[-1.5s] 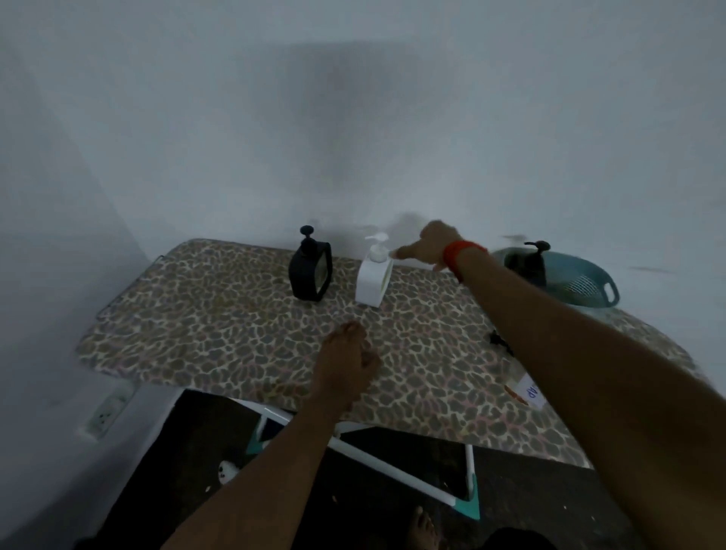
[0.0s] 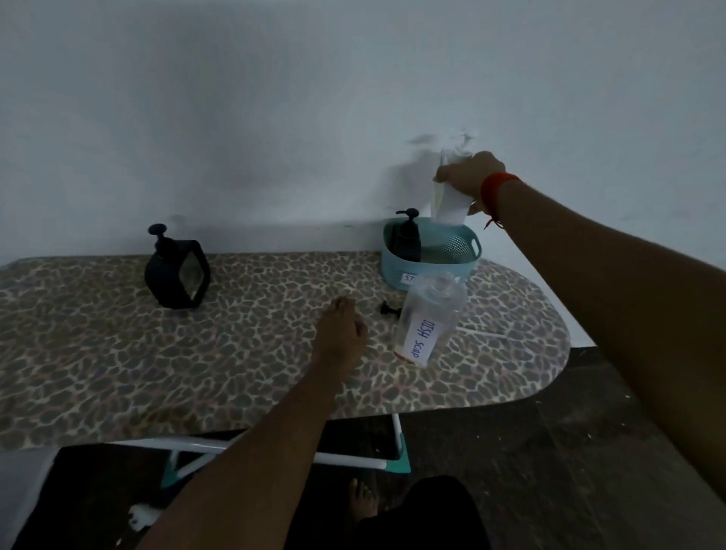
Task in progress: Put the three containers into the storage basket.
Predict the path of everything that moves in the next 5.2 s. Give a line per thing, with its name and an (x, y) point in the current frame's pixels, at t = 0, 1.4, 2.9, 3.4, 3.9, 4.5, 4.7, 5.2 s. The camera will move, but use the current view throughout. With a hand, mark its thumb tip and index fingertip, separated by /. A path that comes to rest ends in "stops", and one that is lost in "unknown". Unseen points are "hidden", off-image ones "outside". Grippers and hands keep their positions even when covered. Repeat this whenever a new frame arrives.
white pump bottle: (453, 191) (431, 245) stops
black square pump bottle: (178, 273) (178, 273) (172, 280) (175, 278) (178, 276) (201, 261) (236, 259) (360, 238)
left hand: (357, 319)/(348, 299) (362, 318)/(349, 297) (280, 335)/(265, 317) (279, 331)/(257, 307) (209, 311)/(211, 308) (184, 213)/(170, 201) (202, 191)/(210, 182) (350, 165)/(344, 134)
right hand: (434, 178)/(454, 178) (420, 236)/(428, 246) (139, 260)/(188, 229) unknown

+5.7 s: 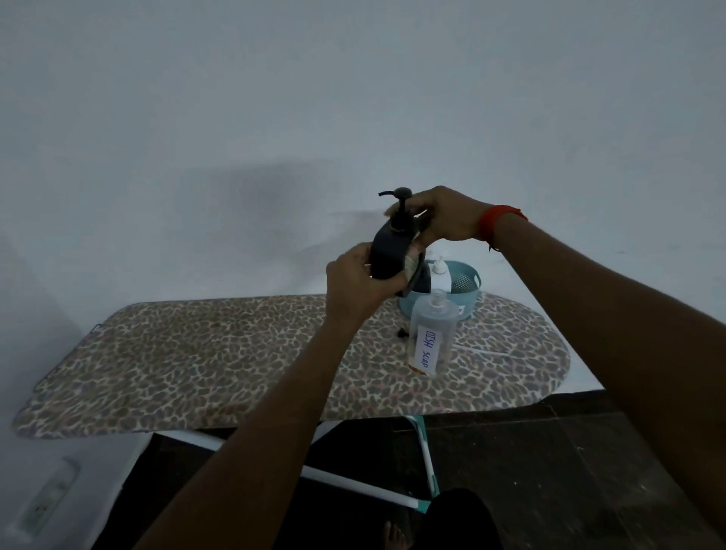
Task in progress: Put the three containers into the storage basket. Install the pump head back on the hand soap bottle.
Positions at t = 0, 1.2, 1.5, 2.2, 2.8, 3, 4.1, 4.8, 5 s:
black square pump bottle: (397, 252) (471, 229) (467, 249) (458, 275) stops
clear labelled soap bottle: (432, 335) (432, 335) (432, 335) (432, 335) (432, 335) (432, 335) (433, 326) (352, 342) (339, 350)
black pump head with tube: (404, 333) (404, 333) (404, 333) (404, 333) (404, 333) (404, 333) hidden (400, 255) (379, 208)
left hand: (407, 274)/(387, 253) (369, 297)/(366, 286) (382, 337)/(374, 324) (381, 338)/(372, 324) (422, 309)/(405, 289) (427, 294)/(413, 292) (427, 349)/(433, 320) (355, 354)/(351, 329) (345, 361)/(340, 336)
right hand: (418, 255)/(395, 218) (459, 209)/(482, 208) (460, 235)/(476, 230) (450, 266)/(463, 269) (451, 311)/(470, 288) (451, 312)/(467, 284) (449, 341)/(450, 329) (395, 261)/(404, 261) (375, 209)/(380, 210)

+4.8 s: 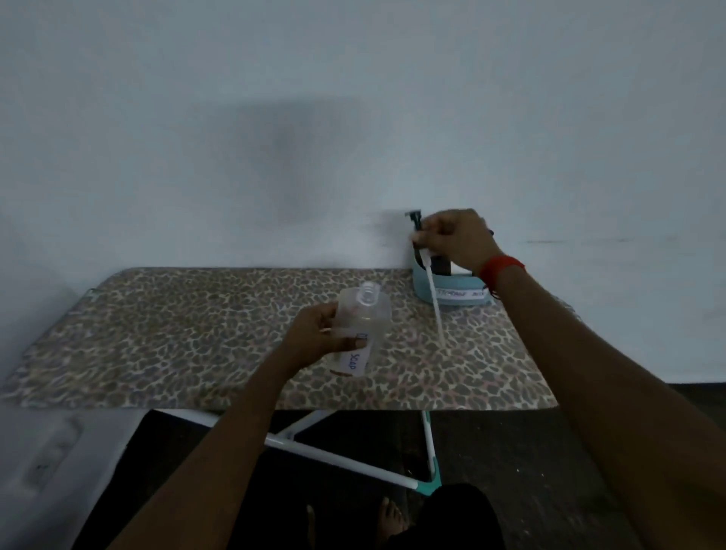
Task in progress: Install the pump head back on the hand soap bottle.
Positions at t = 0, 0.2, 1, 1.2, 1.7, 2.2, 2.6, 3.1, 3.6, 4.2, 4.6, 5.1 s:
clear labelled soap bottle: (358, 331) (347, 337) (333, 338) (328, 317) (316, 297) (319, 289) (318, 282) (320, 281) (318, 278) (321, 277) (312, 275) (317, 290)
black pump head with tube: (420, 231) (400, 173) (327, 204) (316, 232) (308, 210) (297, 189) (292, 178) (300, 174) (295, 181) (302, 185) (290, 190) (309, 222)
left hand: (362, 343)/(359, 313) (350, 352)/(345, 322) (331, 351)/(325, 320) (328, 326)/(319, 298) (320, 304)/(306, 272) (315, 293)/(303, 265) (312, 284)/(300, 257) (317, 282)/(304, 255) (317, 280)/(303, 253) (326, 280)/(308, 253) (311, 282)/(298, 257) (306, 320)/(302, 286)
right hand: (414, 239)/(424, 239) (396, 174)/(402, 176) (328, 217)/(333, 200) (319, 247)/(322, 230) (292, 243)/(307, 230) (298, 218)/(295, 185) (294, 206)/(295, 175) (284, 204)/(287, 174) (272, 207)/(287, 179) (300, 211)/(299, 185) (316, 271)/(336, 222) (326, 310)/(330, 278)

